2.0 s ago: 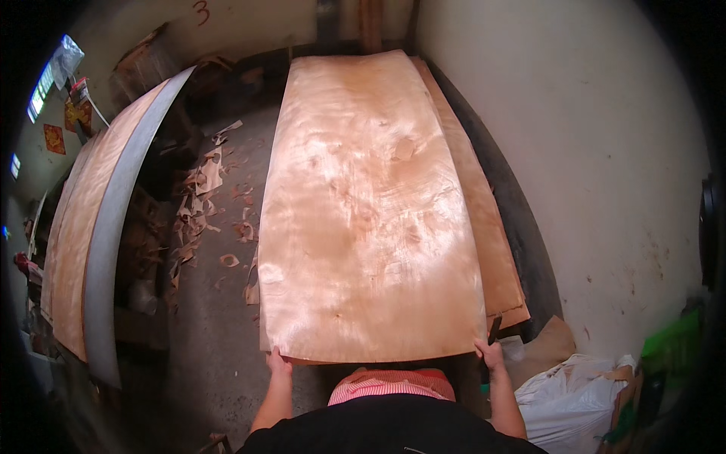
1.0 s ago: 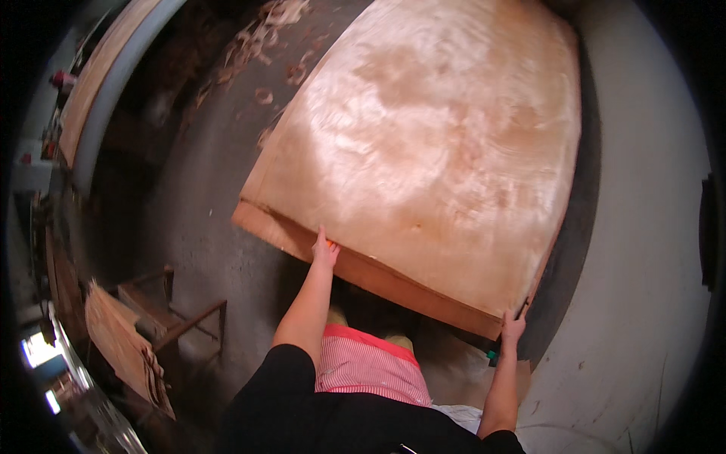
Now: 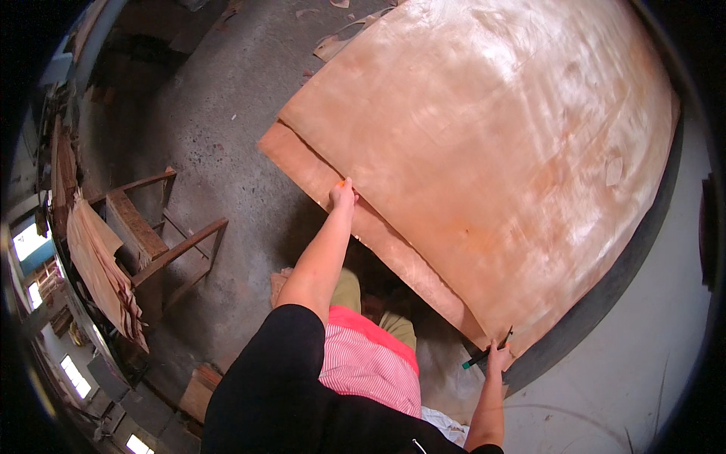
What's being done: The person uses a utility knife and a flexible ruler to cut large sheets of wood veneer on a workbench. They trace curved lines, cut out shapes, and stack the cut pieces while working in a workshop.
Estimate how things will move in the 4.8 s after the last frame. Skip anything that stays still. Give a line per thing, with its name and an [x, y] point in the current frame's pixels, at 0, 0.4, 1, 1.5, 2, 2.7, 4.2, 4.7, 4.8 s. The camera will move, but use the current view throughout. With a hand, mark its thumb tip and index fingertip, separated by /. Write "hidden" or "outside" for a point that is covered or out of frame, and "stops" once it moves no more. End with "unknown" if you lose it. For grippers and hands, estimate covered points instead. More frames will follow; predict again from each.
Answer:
large veneer sheet with patch: [493, 136] [487, 183] [490, 201] [549, 177] hidden hidden hidden hidden hidden
long black rod: [476, 359] [472, 354] [469, 353] [472, 376] [572, 329] [616, 246] hidden hidden hidden
black utility knife: [506, 338] [501, 334] [498, 336] hidden hidden hidden [279, 221] outside outside
left hand: [348, 177]/[352, 181] [349, 180]/[349, 183] [348, 187]/[339, 191] [416, 305]/[416, 296] [430, 296]/[428, 286] [320, 219]/[314, 209] [149, 173]/[155, 170] [128, 99]/[134, 98] [121, 88]/[127, 89]
right hand: [494, 339]/[499, 344] [493, 334]/[500, 339] [488, 331]/[495, 337] [442, 395]/[441, 401] [454, 418]/[452, 423] [410, 374]/[412, 373] [249, 210]/[253, 220] outside outside

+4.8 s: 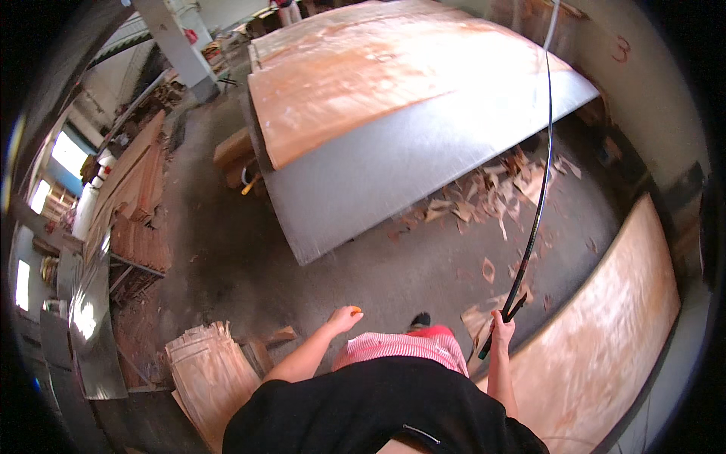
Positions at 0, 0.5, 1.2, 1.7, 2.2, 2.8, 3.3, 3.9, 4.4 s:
large veneer sheet with knot hole: [380, 74] [380, 74] [380, 74] [371, 87] [367, 83] [370, 68] [376, 66] [371, 86] [373, 87]
long black rod: [542, 199] [486, 110] [442, 80] [432, 73] [437, 79] [456, 96] [459, 100] [453, 96] [452, 92]
black utility knife: [516, 308] [483, 233] [469, 192] [470, 189] [469, 193] stops
left hand: [363, 314]/[360, 311] [311, 209]/[301, 204] [294, 164]/[280, 160] [272, 141]/[258, 126] [259, 117]/[260, 114] [256, 81]/[259, 77] [273, 122]/[275, 109] [259, 133]/[262, 136] [266, 101]/[265, 106]
right hand: [497, 311]/[497, 318] [470, 234]/[469, 239] [453, 200]/[457, 205] [455, 200]/[457, 203] [455, 201]/[455, 205] [454, 202]/[455, 206] [454, 204]/[453, 207] [458, 205]/[457, 207] [452, 204]/[453, 207]

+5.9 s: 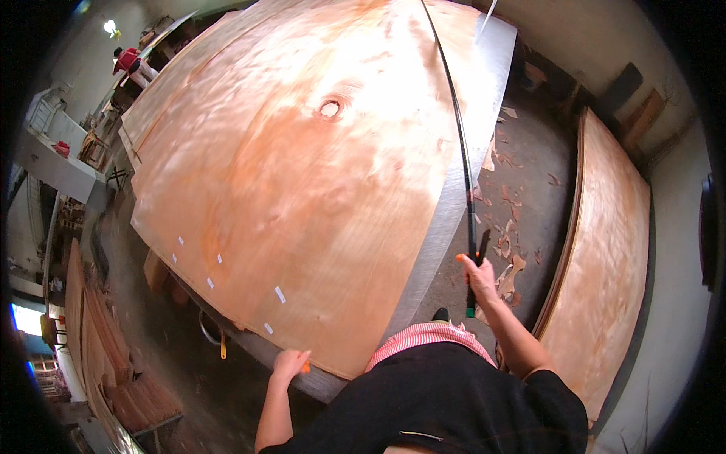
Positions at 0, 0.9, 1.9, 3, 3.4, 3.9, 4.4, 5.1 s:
large veneer sheet with knot hole: [340, 153] [338, 138] [338, 138] [365, 72] [367, 77] [375, 77] [390, 133] [385, 127]
long black rod: [463, 142] [344, 121] [316, 128] stops
black utility knife: [483, 247] [454, 276] [519, 154] [471, 63] [475, 51] [487, 50] [523, 83] [497, 14]
left hand: [310, 352]/[305, 364] [278, 279]/[269, 286] [466, 164]/[464, 166] [423, 126]/[421, 126] [438, 129]/[432, 130] [438, 144]/[430, 146] [498, 167]/[495, 169] [514, 173]/[514, 175]
right hand: [464, 256]/[461, 261] [454, 283]/[453, 280] [527, 162]/[526, 158] [468, 59]/[466, 67] [470, 49]/[471, 54] [481, 49]/[483, 54] [516, 78]/[518, 83] [494, 13]/[484, 11]

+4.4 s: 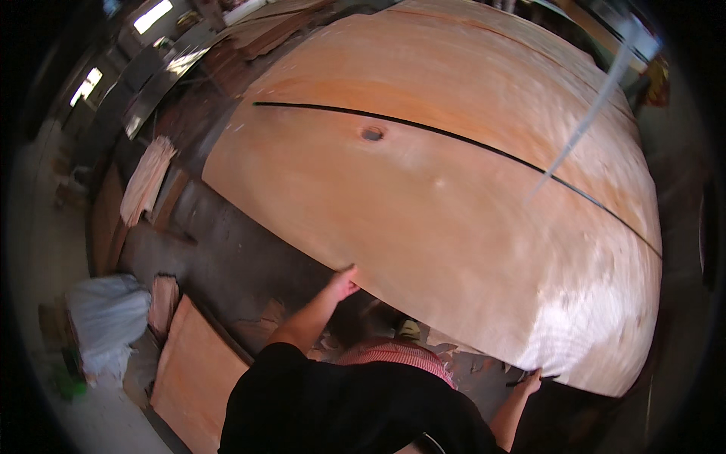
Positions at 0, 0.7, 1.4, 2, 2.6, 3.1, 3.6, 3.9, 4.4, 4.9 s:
black utility knife: [533, 378] [586, 221] [591, 253] [593, 248] [459, 200] [338, 200] [253, 185] [243, 172] [240, 165] [236, 193]
white paper tape strip: [581, 131] [581, 131] [573, 219] [566, 227] [470, 233] [395, 244] [322, 221] [296, 206] [287, 202] [260, 213]
left hand: [355, 265]/[359, 268] [361, 303]/[364, 308] [346, 324]/[346, 328] [319, 347]/[317, 344] [298, 308]/[299, 311] [258, 297]/[262, 301] [219, 255]/[224, 256] [209, 227]/[214, 229] [203, 187]/[207, 188] [212, 187]/[217, 175]
right hand: [540, 366]/[534, 370] [577, 203]/[574, 187] [573, 229]/[570, 207] [577, 230]/[567, 223] [456, 192]/[454, 197] [331, 203]/[330, 197] [244, 188]/[252, 187] [237, 175]/[239, 176] [234, 168]/[240, 169] [231, 195]/[234, 194]

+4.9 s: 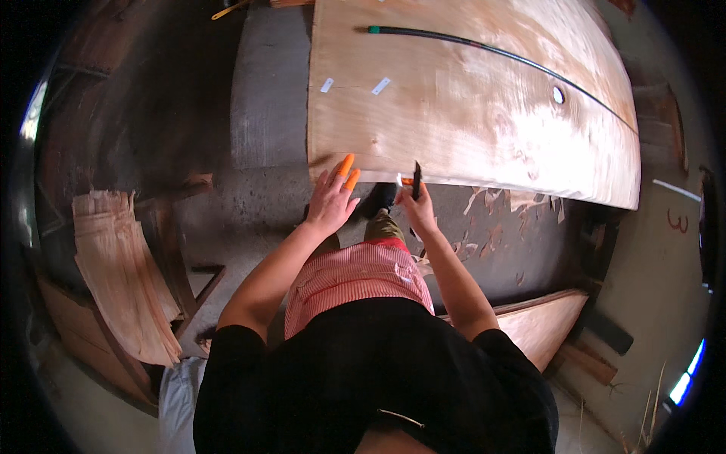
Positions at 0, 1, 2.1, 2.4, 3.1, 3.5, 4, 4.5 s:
black utility knife: [416, 182] [393, 182] [359, 161] [358, 155] [428, 289] [391, 304] hidden hidden
white paper tape strip: [399, 182] [380, 175] [344, 158] [345, 159] [409, 296] hidden hidden hidden
left hand: [357, 199]/[357, 172] [368, 189]/[376, 163] [328, 163]/[334, 148] [326, 174]/[329, 159] [264, 213]/[260, 192] [246, 316]/[236, 305] [142, 307]/[129, 307] [109, 297]/[102, 294]
right hand: [403, 189]/[403, 184] [382, 187]/[384, 188] [347, 168]/[346, 172] [350, 168]/[352, 173] [420, 298]/[419, 297] [392, 318]/[401, 313] [348, 308]/[356, 300] [345, 316]/[349, 305]

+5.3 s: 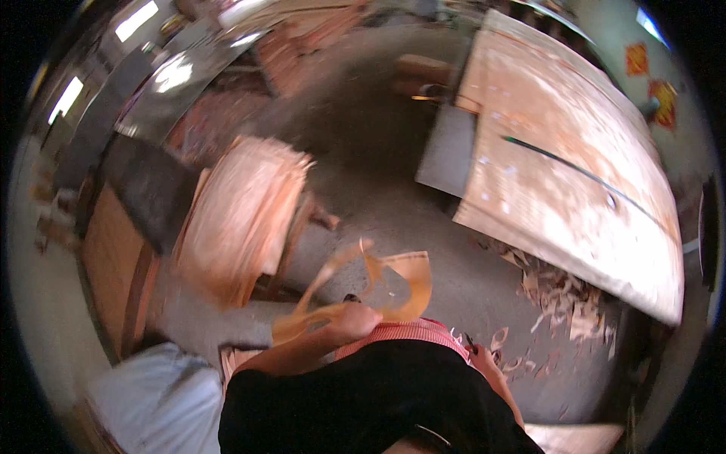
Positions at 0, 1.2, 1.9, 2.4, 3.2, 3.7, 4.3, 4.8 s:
black utility knife: [471, 344] [613, 313] [629, 269] [625, 277] [628, 257] [630, 248] stops
small veneer piece with leaf cutouts: [363, 293] [576, 243] [576, 245] [576, 245] [583, 245] [591, 241] [586, 240] [586, 240]
left hand: [376, 322]/[369, 324] [601, 225]/[597, 225] [558, 196]/[547, 182] unknown
right hand: [467, 350]/[468, 348] [610, 310]/[610, 305] [632, 274]/[634, 262] [627, 283]/[631, 271] [627, 253]/[625, 251] [626, 245]/[625, 244] [633, 250]/[636, 240] [630, 252]/[634, 242]

